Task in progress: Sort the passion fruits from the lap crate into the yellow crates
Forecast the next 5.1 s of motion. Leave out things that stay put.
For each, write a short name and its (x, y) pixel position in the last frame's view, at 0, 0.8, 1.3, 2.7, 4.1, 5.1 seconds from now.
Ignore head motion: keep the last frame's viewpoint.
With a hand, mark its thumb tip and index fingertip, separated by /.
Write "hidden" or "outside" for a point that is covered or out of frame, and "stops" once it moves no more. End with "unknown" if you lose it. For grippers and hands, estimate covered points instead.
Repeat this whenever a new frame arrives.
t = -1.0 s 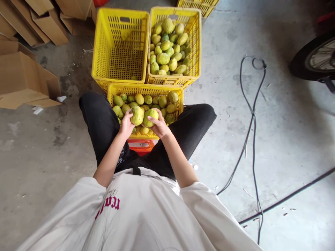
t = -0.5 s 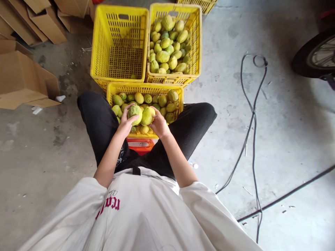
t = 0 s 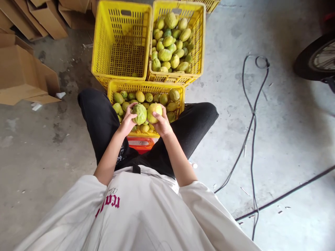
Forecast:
left hand: (138, 114)/(136, 104) (146, 116)/(137, 105) (138, 111)/(136, 105) (137, 113)/(134, 104) (137, 107)/(136, 105) (140, 109)/(133, 103)
right hand: (152, 111)/(157, 106) (150, 112)/(155, 106) (156, 109)/(155, 106) (160, 105)/(151, 106) (151, 109)/(156, 107) (156, 105)/(158, 106)

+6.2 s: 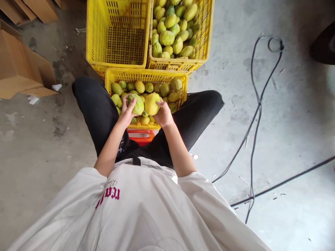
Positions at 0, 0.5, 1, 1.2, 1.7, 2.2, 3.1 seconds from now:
left hand: (137, 96)/(133, 93) (136, 97)/(131, 90) (139, 99)/(137, 98) (143, 102)/(138, 101) (138, 100)/(134, 101) (141, 104)/(137, 99) (133, 102)/(131, 97)
right hand: (155, 100)/(153, 96) (153, 100)/(154, 96) (154, 99)/(154, 100) (152, 98)/(154, 98) (154, 100)/(153, 97) (149, 102)/(155, 95) (144, 106)/(149, 100)

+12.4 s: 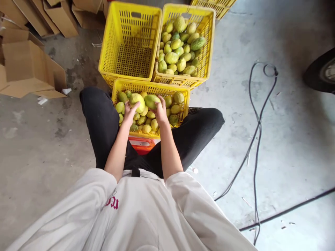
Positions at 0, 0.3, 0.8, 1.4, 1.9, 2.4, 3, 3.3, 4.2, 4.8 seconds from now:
large yellow passion fruit: (137, 102) (136, 107) (133, 115) (134, 110) (136, 115) (133, 110) (134, 115) (134, 112) (131, 112) (130, 111)
smooth green passion fruit: (152, 102) (153, 116) (157, 115) (160, 115) (158, 118) (162, 113) (156, 117) (161, 115) (154, 116) (152, 120)
left hand: (138, 100)/(134, 98) (135, 104)/(135, 103) (126, 104)/(135, 107) (122, 104)/(133, 102) (127, 102)/(142, 106) (124, 101)/(135, 101) (125, 104)/(143, 105) (123, 102)/(137, 102) (122, 108)/(135, 102) (118, 102)/(132, 102)
right hand: (156, 103)/(155, 96) (150, 118)/(150, 106) (162, 111)/(155, 108) (167, 107)/(158, 106) (162, 108)/(153, 111) (170, 107)/(159, 106) (163, 106)/(152, 108) (169, 108)/(158, 104) (161, 110)/(153, 109) (153, 110)/(148, 110)

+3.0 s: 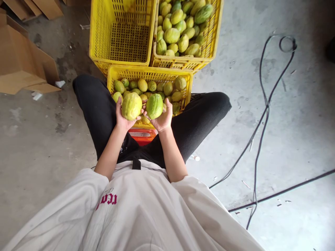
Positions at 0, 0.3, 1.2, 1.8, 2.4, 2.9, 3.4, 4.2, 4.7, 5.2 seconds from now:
left hand: (120, 94)/(140, 94) (118, 92)/(134, 90) (117, 99)/(131, 91) (113, 93)/(128, 91) (119, 97)/(131, 92) (119, 94)/(132, 91) (118, 95)/(130, 89) (124, 96)/(132, 91) (123, 94)/(135, 94) (127, 95)/(139, 97)
right hand: (162, 93)/(150, 96) (169, 95)/(156, 91) (159, 98)/(151, 98) (150, 98)/(146, 100) (157, 93)/(152, 98) (155, 95)/(152, 98) (160, 94)/(153, 95) (162, 94)/(155, 97) (164, 94)/(154, 98) (161, 94)/(153, 99)

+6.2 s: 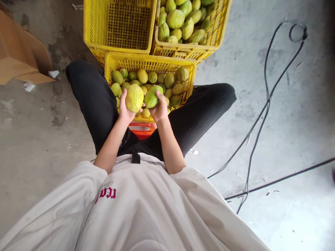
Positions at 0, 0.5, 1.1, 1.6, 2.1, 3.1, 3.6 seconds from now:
left hand: (120, 86)/(137, 85) (126, 87)/(132, 83) (123, 85)/(138, 86) (128, 90)/(132, 84) (128, 91)/(134, 83) (127, 88)/(134, 80) (131, 88)/(130, 86)

